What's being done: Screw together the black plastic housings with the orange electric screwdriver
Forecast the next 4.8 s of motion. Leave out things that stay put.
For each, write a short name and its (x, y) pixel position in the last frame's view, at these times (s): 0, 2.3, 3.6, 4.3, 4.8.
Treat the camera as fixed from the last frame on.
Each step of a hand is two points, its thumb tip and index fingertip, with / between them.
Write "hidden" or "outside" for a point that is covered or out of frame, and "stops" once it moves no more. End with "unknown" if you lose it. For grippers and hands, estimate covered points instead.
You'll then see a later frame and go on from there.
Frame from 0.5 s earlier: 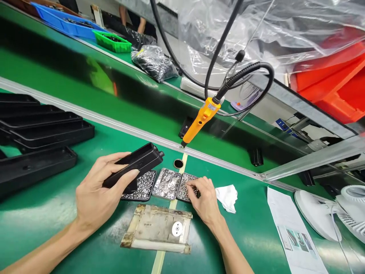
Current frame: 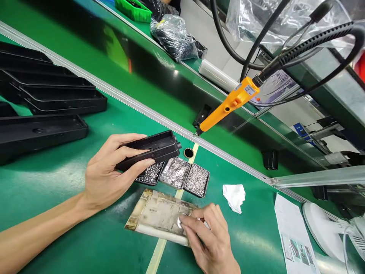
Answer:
black plastic housing: (148, 151) (198, 202) (180, 224) stops
left hand: (150, 155)/(148, 153) (188, 226)/(187, 183) (166, 231)/(180, 201) (170, 233)/(184, 202) (173, 235)/(188, 204)
right hand: (190, 224)/(182, 219) outside/(225, 196) (197, 254)/(201, 214) (196, 253)/(203, 211) (194, 253)/(200, 210)

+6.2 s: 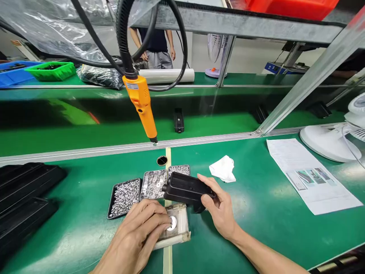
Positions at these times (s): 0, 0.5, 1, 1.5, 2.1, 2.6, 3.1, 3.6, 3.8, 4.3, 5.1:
black plastic housing: (190, 191) (188, 193) (166, 226) (168, 227) (169, 222) stops
orange electric screwdriver: (142, 107) (142, 107) (142, 107) (142, 107) (142, 107) (142, 107) (142, 107) (142, 107) (142, 107) (142, 107) (163, 122)
small metal washer: hidden hidden hidden hidden hidden (151, 180) (166, 222) (172, 223) (170, 223) (169, 223) (167, 224)
left hand: (163, 222)/(172, 225) (166, 224)/(172, 224) (134, 245)/(147, 207) (158, 248)/(159, 207) (155, 182)/(159, 185) (148, 175)/(149, 186) (151, 223)/(164, 222) (158, 256)/(172, 224) (147, 250)/(164, 220) (129, 195)/(132, 200) (129, 192)/(134, 197)
right hand: (203, 194)/(199, 176) (203, 198)/(199, 179) (181, 245)/(177, 208) (182, 243)/(174, 210) (200, 204)/(190, 184) (196, 197)/(188, 184) (198, 195)/(189, 183) (197, 195)/(188, 183) (197, 193)/(189, 182) (191, 158)/(189, 151) (137, 127)/(152, 109)

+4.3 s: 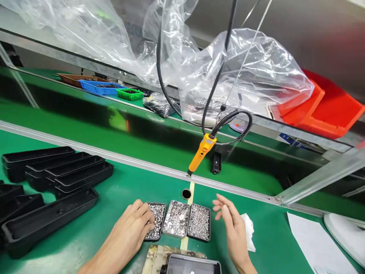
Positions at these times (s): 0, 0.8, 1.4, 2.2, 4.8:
orange electric screwdriver: (202, 153) (221, 172) (233, 193) (214, 205) (209, 169)
small metal nut: hidden hidden (167, 232) (173, 242) (179, 189)
left hand: (151, 221)/(151, 227) (157, 218)/(157, 225) (165, 231)/(165, 236) (168, 244)/(170, 245) unknown
right hand: (223, 206)/(218, 197) (205, 170)/(211, 157) (222, 187)/(210, 180) (207, 202)/(193, 194) (193, 163)/(194, 165)

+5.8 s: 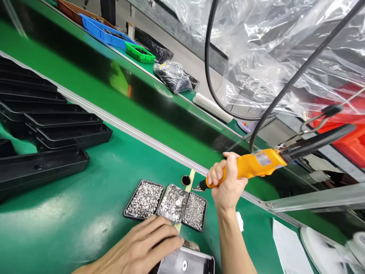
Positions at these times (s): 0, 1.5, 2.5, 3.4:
black plastic housing: (185, 264) (176, 271) (183, 238) (186, 232)
orange electric screwdriver: (244, 167) outside (265, 168) (265, 168)
white cloth: (239, 221) (239, 221) (237, 228) (200, 243)
left hand: outside/(186, 243) outside/(185, 247) (185, 217)/(183, 214) (183, 215)/(187, 213)
right hand: (232, 154)/(227, 157) (233, 271)/outside (233, 217)/(233, 207) (198, 237)/(188, 245)

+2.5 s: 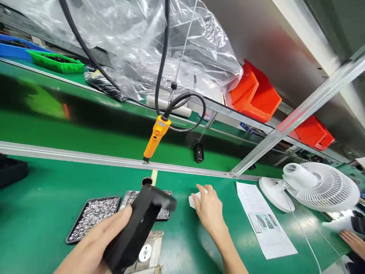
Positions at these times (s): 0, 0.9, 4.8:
black plastic housing: (137, 228) (129, 221) (101, 134)
white cloth: (196, 200) (132, 217) hidden
left hand: (135, 210)/(142, 210) (128, 208)/(141, 207) (133, 162)/(127, 146)
right hand: (197, 194)/(197, 186) (141, 219)/(134, 229) unknown

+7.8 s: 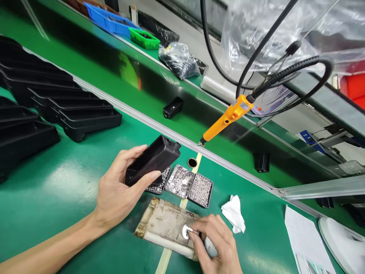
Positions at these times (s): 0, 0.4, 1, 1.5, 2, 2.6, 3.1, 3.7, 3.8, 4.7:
black plastic housing: (153, 161) (172, 185) (200, 218) (197, 230) (187, 234) stops
left hand: (158, 169)/(145, 146) (167, 177)/(169, 159) (188, 227)/(189, 183) (180, 236)/(189, 202) (165, 245)/(180, 207) (171, 247)/(187, 208) (182, 183)/(181, 186) (186, 178)/(182, 180) (186, 177)/(182, 180) (185, 193)/(180, 202)
right hand: (196, 231)/(191, 230) (182, 236)/(188, 209) (246, 243)/(220, 217) (208, 247)/(218, 211) (200, 258)/(201, 219) (196, 264)/(201, 224) (234, 231)/(221, 205) (220, 214)/(212, 203) (218, 213)/(211, 204) (215, 212)/(208, 205)

